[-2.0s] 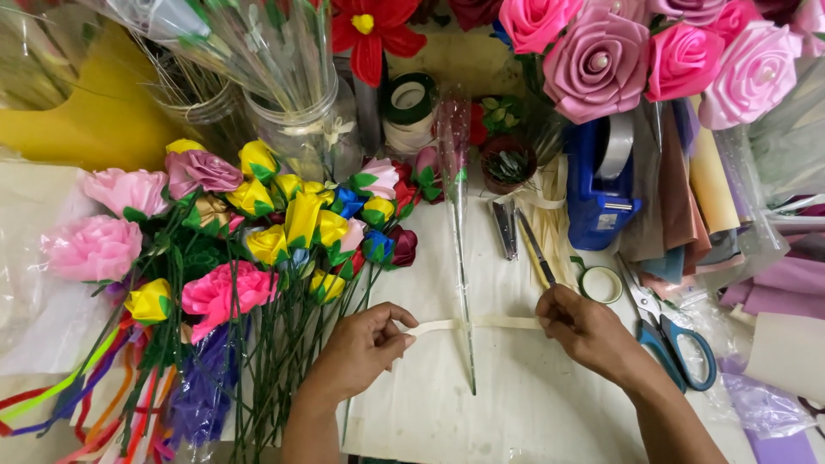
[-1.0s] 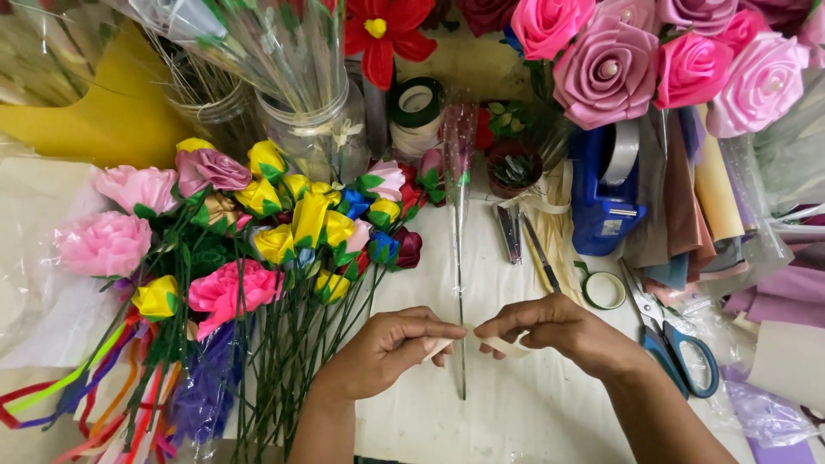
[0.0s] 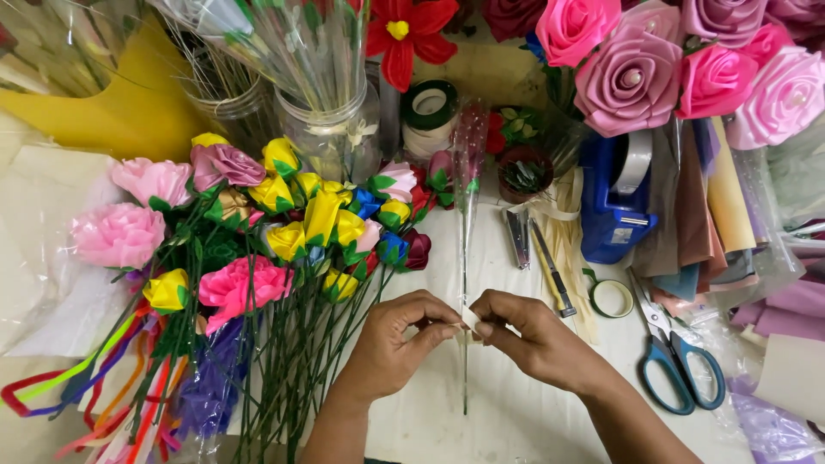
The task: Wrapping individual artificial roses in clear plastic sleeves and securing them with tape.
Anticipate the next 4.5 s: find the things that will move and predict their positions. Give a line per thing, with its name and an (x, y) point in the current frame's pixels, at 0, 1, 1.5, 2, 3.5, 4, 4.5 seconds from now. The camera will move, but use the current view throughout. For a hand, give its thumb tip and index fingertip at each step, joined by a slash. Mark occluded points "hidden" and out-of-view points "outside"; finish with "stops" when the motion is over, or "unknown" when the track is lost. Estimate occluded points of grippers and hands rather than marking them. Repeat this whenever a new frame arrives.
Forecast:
dark pink rose in clear plastic sleeve: (465, 251) (470, 258) (481, 258) (482, 257) (508, 267) (500, 262) (513, 263)
cream raffia ribbon strip: (469, 324) (482, 331) (493, 338) (497, 348) (525, 355) (523, 369) (551, 394)
left hand: (455, 325)/(460, 324) (467, 358)/(473, 331) (497, 361)/(496, 351) (489, 352)/(488, 335) (506, 352)/(498, 321) (501, 363)/(493, 335) (510, 371)/(507, 344)
right hand: (477, 327)/(476, 335) (480, 324)/(472, 334) (508, 332)/(502, 345) (528, 355)/(522, 368) (547, 350)/(540, 359) (550, 361)/(544, 374) (565, 287)/(531, 252)

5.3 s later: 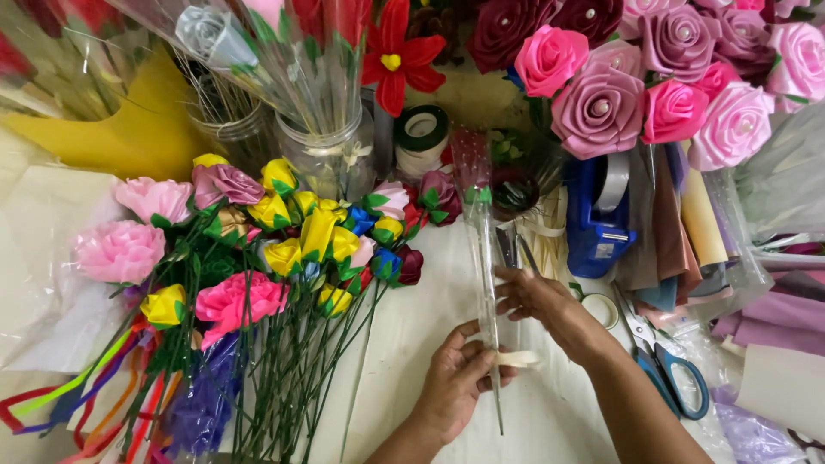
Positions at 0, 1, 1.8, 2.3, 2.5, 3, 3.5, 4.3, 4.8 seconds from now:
dark pink rose in clear plastic sleeve: (485, 275) (479, 264) (478, 266) (476, 269) (477, 269) (479, 271) (484, 287) stops
cream raffia ribbon strip: (514, 360) (510, 357) (487, 353) (486, 353) (487, 354) (510, 372) (512, 363) (490, 358) (502, 346)
left hand: (494, 353)/(490, 327) (494, 361)/(492, 325) (478, 342)/(472, 353) (492, 351)/(499, 363) (497, 357)/(498, 363) (504, 379)/(508, 362) (495, 370)/(493, 367) (490, 365)/(488, 355) (494, 390)/(492, 349)
right hand: (525, 273)/(488, 278) (517, 353)/(521, 362) (520, 388)/(519, 389) (522, 381)/(522, 389) (526, 380)/(526, 390) (525, 379)/(531, 395) (535, 350)/(509, 355) (499, 377)/(501, 357) (508, 375)/(498, 351)

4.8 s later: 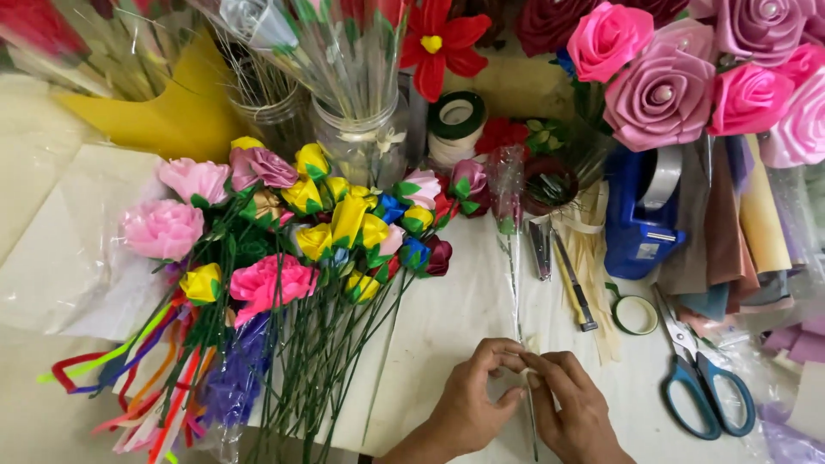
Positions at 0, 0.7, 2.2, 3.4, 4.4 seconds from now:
cream raffia ribbon strip: (531, 348) (525, 377) (525, 382) (544, 389) (540, 386)
left hand: (520, 392)/(520, 350) (517, 381)/(524, 360) (517, 393)/(505, 398) (520, 409)/(515, 399) (535, 396)/(528, 410)
right hand: (536, 377)/(526, 353) (542, 380)/(531, 372) (543, 375)/(536, 366) (561, 378)/(557, 377) (565, 378)/(556, 378)

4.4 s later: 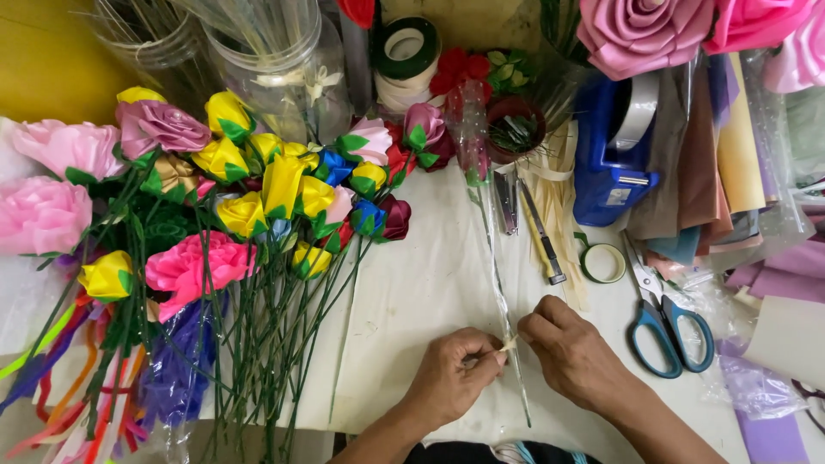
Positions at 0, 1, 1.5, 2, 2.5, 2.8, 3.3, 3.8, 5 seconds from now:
dark pink rose in clear plastic sleeve: (492, 251) (482, 247) (479, 252) (480, 212) (472, 226) (486, 228) (463, 223) stops
cream raffia ribbon strip: (508, 345) (497, 339) (496, 349) (480, 294) (485, 327) (484, 335) (477, 317) (481, 319) (482, 321)
left hand: (503, 357)/(496, 371) (493, 355)/(499, 370) (502, 359)/(500, 358) (488, 307)/(487, 297) (495, 333)/(493, 334) (494, 342)/(489, 347) (489, 330)/(482, 323) (473, 328)/(458, 349) (483, 340)/(480, 323)
right hand: (533, 333)/(524, 335) (525, 324)/(515, 324) (500, 341)/(485, 336) (490, 286)/(480, 282) (484, 282)/(493, 282) (474, 270)/(498, 288) (489, 306)/(499, 321) (493, 302)/(513, 318) (510, 316)/(513, 312)

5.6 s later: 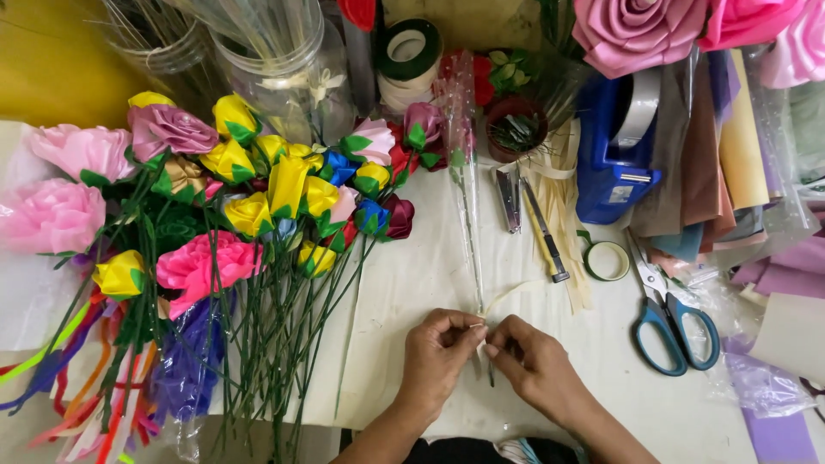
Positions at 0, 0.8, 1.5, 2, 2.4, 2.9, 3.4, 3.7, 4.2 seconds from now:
dark pink rose in clear plastic sleeve: (469, 223) (472, 226) (477, 229) (476, 229) (477, 233) (480, 238) (474, 238) (480, 239) (479, 233)
cream raffia ribbon strip: (485, 316) (487, 324) (489, 330) (488, 331) (490, 329) (496, 329) (520, 289) (492, 346) (494, 342)
left hand: (483, 330)/(481, 324) (484, 326)/(482, 321) (483, 332)/(482, 329) (482, 337)/(480, 334) (485, 335)/(484, 333) (492, 339)/(488, 340) (528, 309)/(506, 291) (515, 317)/(534, 304) (519, 317)/(506, 311)
right hand: (490, 350)/(500, 356) (497, 341)/(505, 350) (501, 339)/(500, 333) (498, 340)/(493, 336) (496, 338)/(494, 336) (498, 342)/(495, 341) (495, 351)/(490, 348) (504, 355)/(503, 358) (508, 351)/(509, 356)

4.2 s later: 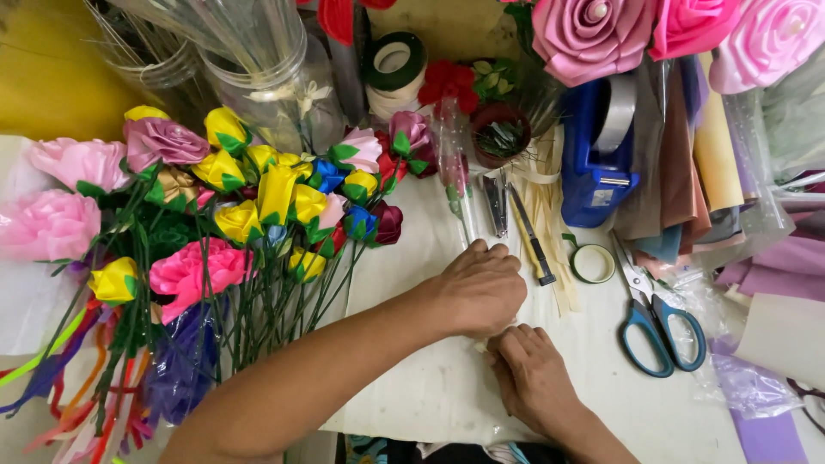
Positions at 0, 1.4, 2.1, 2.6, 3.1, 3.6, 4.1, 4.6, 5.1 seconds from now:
dark pink rose in clear plastic sleeve: (467, 236) (474, 253) (473, 257) (470, 260) stops
cream raffia ribbon strip: (482, 343) (486, 342) (480, 355) (473, 351) (480, 365) (478, 358) (476, 349) (474, 354) (474, 357)
left hand: (507, 318)/(493, 312) (481, 341)/(485, 337) (483, 369)/(481, 362) (477, 356)/(478, 352) (479, 377)/(483, 371) (461, 370)/(477, 367) (465, 371)/(463, 344) (473, 361)/(473, 351) (471, 356)/(465, 356)
right hand: (495, 352)/(497, 357) (494, 345)/(501, 354) (493, 352)/(496, 362) (488, 357)/(486, 361) (493, 357)/(494, 366) (482, 367)/(491, 368) (481, 353)/(488, 363) (479, 357)/(490, 368) (478, 365)/(488, 368)

